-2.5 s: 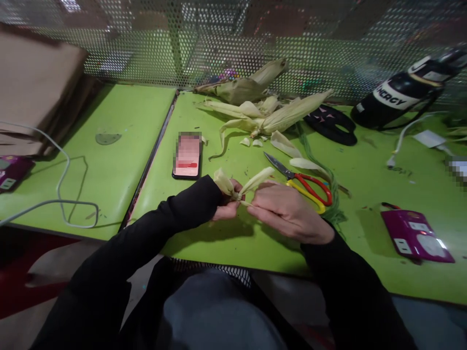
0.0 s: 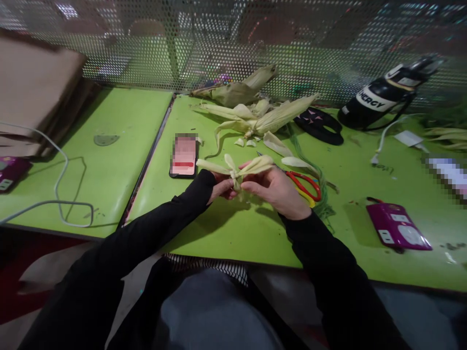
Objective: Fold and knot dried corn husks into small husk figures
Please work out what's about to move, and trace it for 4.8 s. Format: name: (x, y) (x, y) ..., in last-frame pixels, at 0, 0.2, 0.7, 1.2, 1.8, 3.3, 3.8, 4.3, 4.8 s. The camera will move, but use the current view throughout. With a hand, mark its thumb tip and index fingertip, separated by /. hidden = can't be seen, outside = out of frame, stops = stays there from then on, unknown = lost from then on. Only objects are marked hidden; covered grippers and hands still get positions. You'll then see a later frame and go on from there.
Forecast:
knotted corn husk figure: (236, 177) (236, 176) (234, 176) (238, 173) (232, 175) (245, 196) (220, 170) (228, 174) (229, 178)
left hand: (239, 182)/(242, 181) (240, 183)/(243, 181) (247, 178)/(242, 183) (236, 182)/(240, 173) (243, 175)/(236, 179) (251, 198)/(252, 207) (221, 163)/(237, 168) (233, 174)/(238, 175) (236, 182)/(236, 176)
right hand: (240, 181)/(238, 171) (233, 187)/(232, 169) (240, 182)/(235, 175) (243, 179)/(242, 177) (236, 181)/(240, 189) (236, 171)/(238, 180) (226, 190)/(214, 186) (229, 186)/(223, 183) (233, 179)/(237, 183)

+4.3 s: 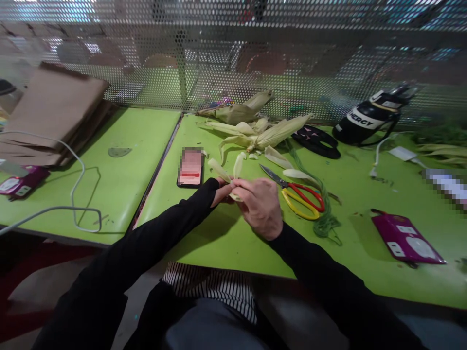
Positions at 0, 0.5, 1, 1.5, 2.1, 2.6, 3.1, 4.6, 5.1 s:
left hand: (238, 184)/(243, 186) (241, 192)/(240, 187) (238, 186)/(233, 185) (241, 189)/(238, 187) (244, 184)/(237, 179) (240, 190)/(240, 184) (242, 188)/(241, 181) (244, 189)/(243, 181) (247, 191)/(242, 185)
right hand: (234, 195)/(229, 192) (238, 189)/(242, 193) (236, 194)/(236, 193) (237, 192)/(240, 192) (241, 187)/(246, 181) (239, 196)/(234, 190) (238, 196)/(233, 193) (241, 190)/(241, 189) (240, 192)/(242, 188)

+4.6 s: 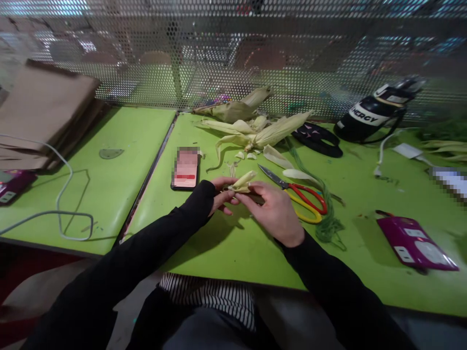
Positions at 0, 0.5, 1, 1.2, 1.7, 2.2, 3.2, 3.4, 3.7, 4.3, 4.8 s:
left hand: (240, 193)/(240, 184) (244, 195)/(238, 188) (244, 192)/(245, 190) (242, 193)/(246, 190) (241, 194)/(238, 195) (244, 195)/(240, 194) (237, 191)/(231, 187) (241, 191)/(224, 185) (240, 191)/(230, 190) (238, 193)/(231, 190) (239, 196)/(232, 194)
right hand: (238, 194)/(237, 193) (236, 196)/(238, 192) (242, 191)/(237, 190) (242, 189)/(249, 170) (241, 203)/(227, 196) (242, 196)/(231, 188) (244, 194)/(244, 197) stops

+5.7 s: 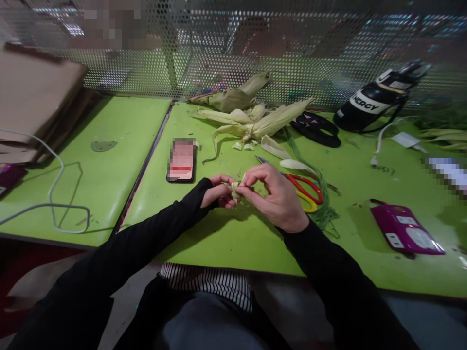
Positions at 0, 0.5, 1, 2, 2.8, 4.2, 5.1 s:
left hand: (232, 187)/(233, 183) (231, 179)/(224, 174) (239, 187)/(233, 182) (245, 189)/(233, 185) (244, 186)/(229, 182) (240, 189)/(237, 183) (231, 185)/(227, 196)
right hand: (238, 186)/(249, 187) (243, 183)/(236, 179) (243, 183)/(239, 188) (251, 186)/(256, 193) (240, 185)/(243, 170) (256, 167)/(261, 166) (237, 184)/(240, 179)

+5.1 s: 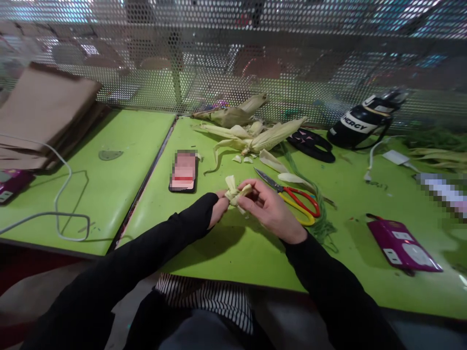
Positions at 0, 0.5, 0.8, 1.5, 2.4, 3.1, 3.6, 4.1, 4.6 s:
knotted corn husk figure: (233, 195) (241, 194) (233, 191) (237, 195) (239, 202) (242, 209) (233, 199) (230, 191) (220, 180)
left hand: (230, 196)/(227, 206) (240, 200)/(238, 214) (239, 195)/(235, 205) (239, 203)/(231, 213) (244, 207)/(237, 191) (248, 214)/(244, 215) (244, 200)/(240, 197) (241, 193)/(233, 191) (235, 185)/(226, 178)
right hand: (236, 196)/(239, 191) (247, 188)/(252, 190) (235, 198)/(241, 201) (252, 184)/(256, 188) (238, 190)/(240, 193) (240, 186)/(242, 193) (236, 190)/(238, 194) (251, 179)/(254, 175) (225, 199)/(237, 208)

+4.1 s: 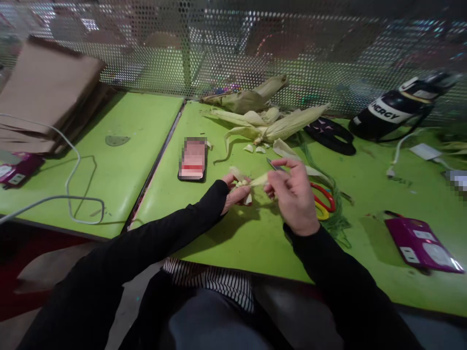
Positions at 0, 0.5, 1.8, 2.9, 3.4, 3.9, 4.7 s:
knotted corn husk figure: (243, 183) (233, 171) (244, 169) (252, 188) (255, 188) (257, 194) (254, 193)
left hand: (255, 184)/(246, 182) (250, 176)/(239, 169) (246, 171)/(245, 164) (250, 194)/(243, 184) (248, 202)/(249, 193) (264, 197)/(265, 198) (262, 192)/(255, 197)
right hand: (268, 170)/(270, 167) (238, 190)/(250, 201) (256, 172)/(253, 185) (263, 182)/(257, 181) (257, 182)/(259, 190) (259, 187)/(257, 189) (256, 181)/(263, 189)

